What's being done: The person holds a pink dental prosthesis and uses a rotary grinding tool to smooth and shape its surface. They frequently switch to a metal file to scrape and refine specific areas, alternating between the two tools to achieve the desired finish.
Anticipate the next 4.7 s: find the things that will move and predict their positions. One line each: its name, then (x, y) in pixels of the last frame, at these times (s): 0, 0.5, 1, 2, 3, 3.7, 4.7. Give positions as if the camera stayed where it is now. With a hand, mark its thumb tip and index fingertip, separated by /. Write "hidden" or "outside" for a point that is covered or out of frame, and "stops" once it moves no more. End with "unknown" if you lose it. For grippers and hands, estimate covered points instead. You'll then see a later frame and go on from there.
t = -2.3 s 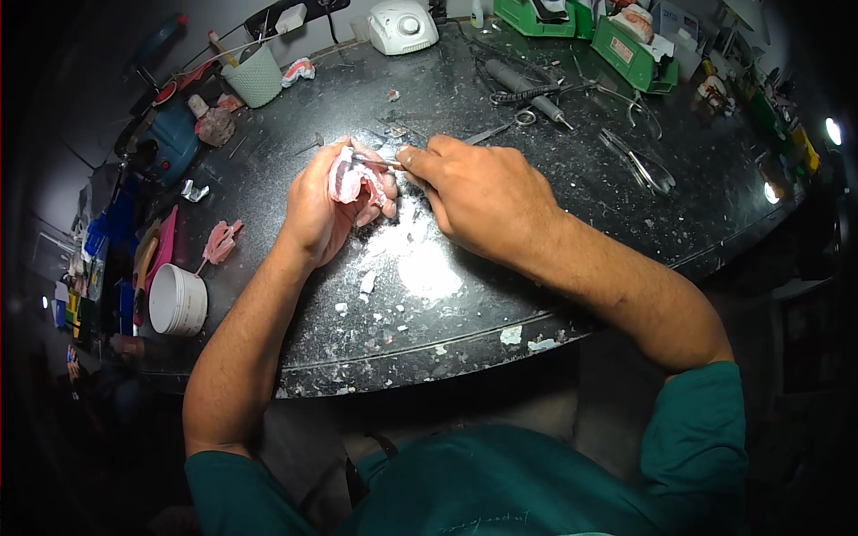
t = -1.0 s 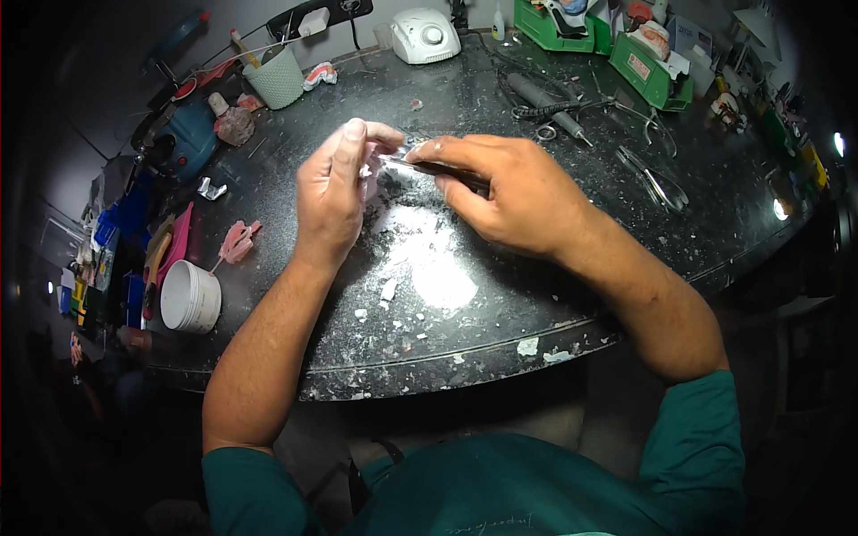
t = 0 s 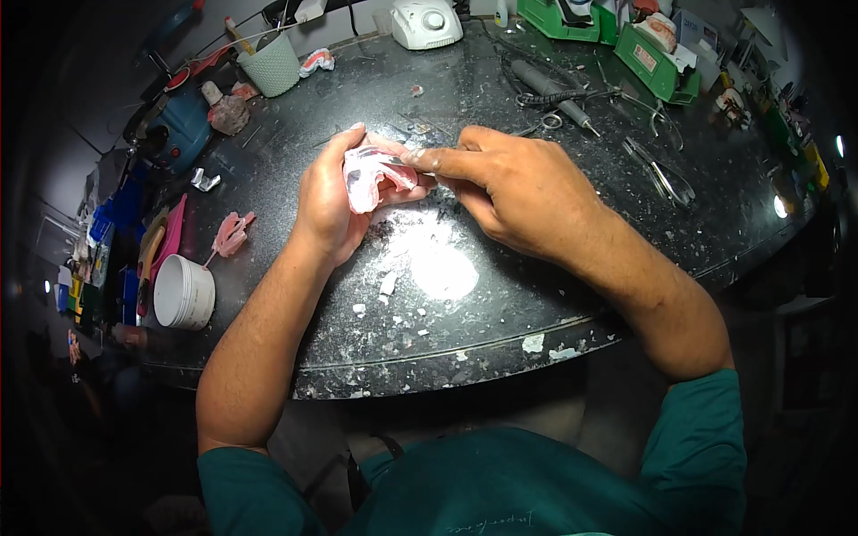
pink dental prosthesis: (374, 176) (373, 188) (356, 176) (370, 183) (367, 178) (371, 173) (347, 183)
metal scraping knife: (413, 166) (424, 174) (416, 163) (420, 175) (408, 173) (416, 175) (420, 190)
left hand: (355, 127)/(406, 148) (354, 124)/(403, 164) (327, 113)/(391, 142) (342, 118)/(402, 153) (343, 125)/(395, 145) (348, 117)/(402, 142) (348, 113)/(375, 189)
right hand: (459, 189)/(432, 164) (457, 189)/(419, 165) (443, 192)/(410, 164) (459, 194)/(426, 167) (451, 196)/(416, 166) (451, 192)/(420, 164) (445, 199)/(441, 183)

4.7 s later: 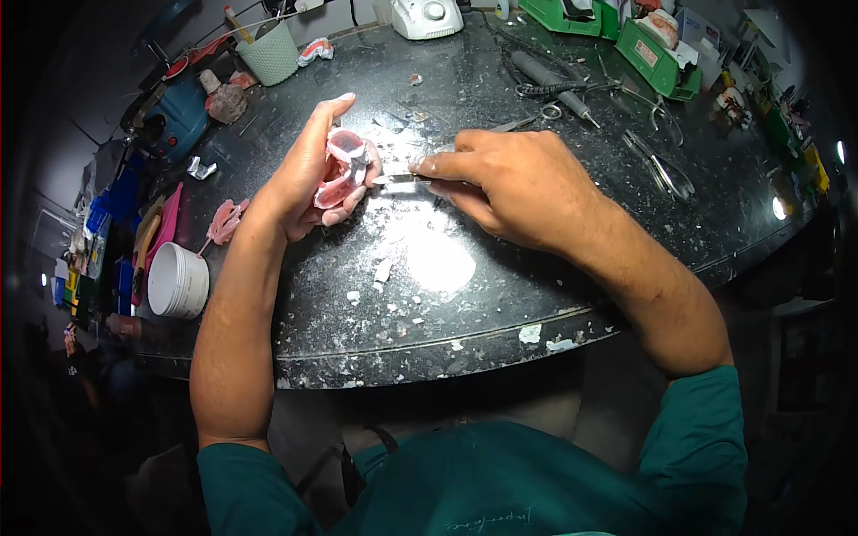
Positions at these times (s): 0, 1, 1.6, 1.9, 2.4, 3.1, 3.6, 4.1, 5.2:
pink dental prosthesis: (345, 169) (366, 185) (365, 166) (373, 170) (377, 161) (380, 161) (376, 157) (365, 174) (374, 158)
metal scraping knife: (418, 177) (410, 197) (425, 177) (428, 183) (416, 177) (429, 169) (422, 170) (432, 179) (413, 152)
left hand: (347, 99)/(373, 176) (384, 124)/(397, 182) (378, 118)/(388, 173) (385, 116)/(388, 179) (397, 110)/(390, 169) (398, 106)/(398, 167) (398, 107)/(388, 161) (374, 104)/(400, 168) (354, 104)/(407, 123)
right hand: (443, 186)/(439, 170) (446, 209)/(431, 191) (455, 184)/(441, 166) (458, 190)/(446, 173) (452, 197)/(443, 185) (467, 175)/(464, 164) (452, 194)/(450, 182) (438, 173)/(436, 180) (464, 178)/(424, 144)

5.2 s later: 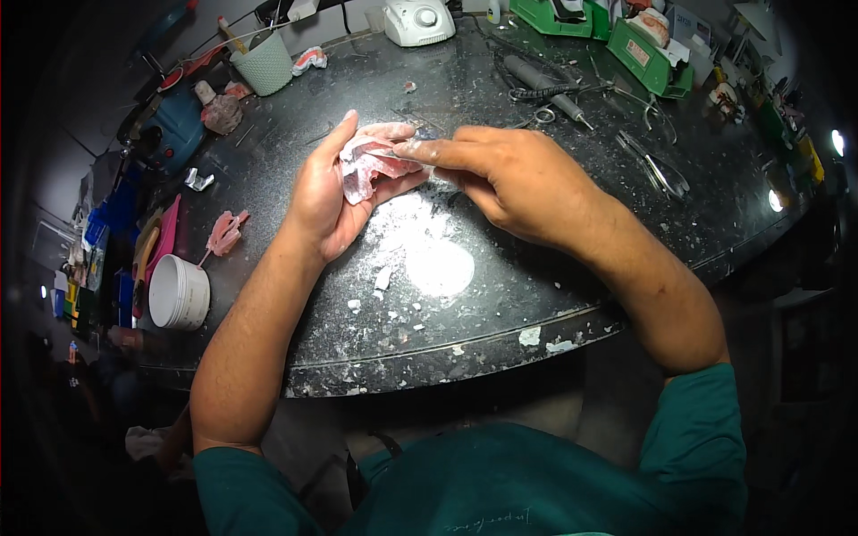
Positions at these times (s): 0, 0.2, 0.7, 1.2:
metal scraping knife: (409, 159) (415, 167) (430, 170) (421, 163)
left hand: (349, 113)/(403, 131) (367, 123)/(407, 138) (372, 136)/(408, 143) (368, 131)/(404, 139)
right hand: (461, 184)/(420, 151) (457, 185)/(420, 155) (442, 198)/(421, 167) (455, 176)/(426, 154)

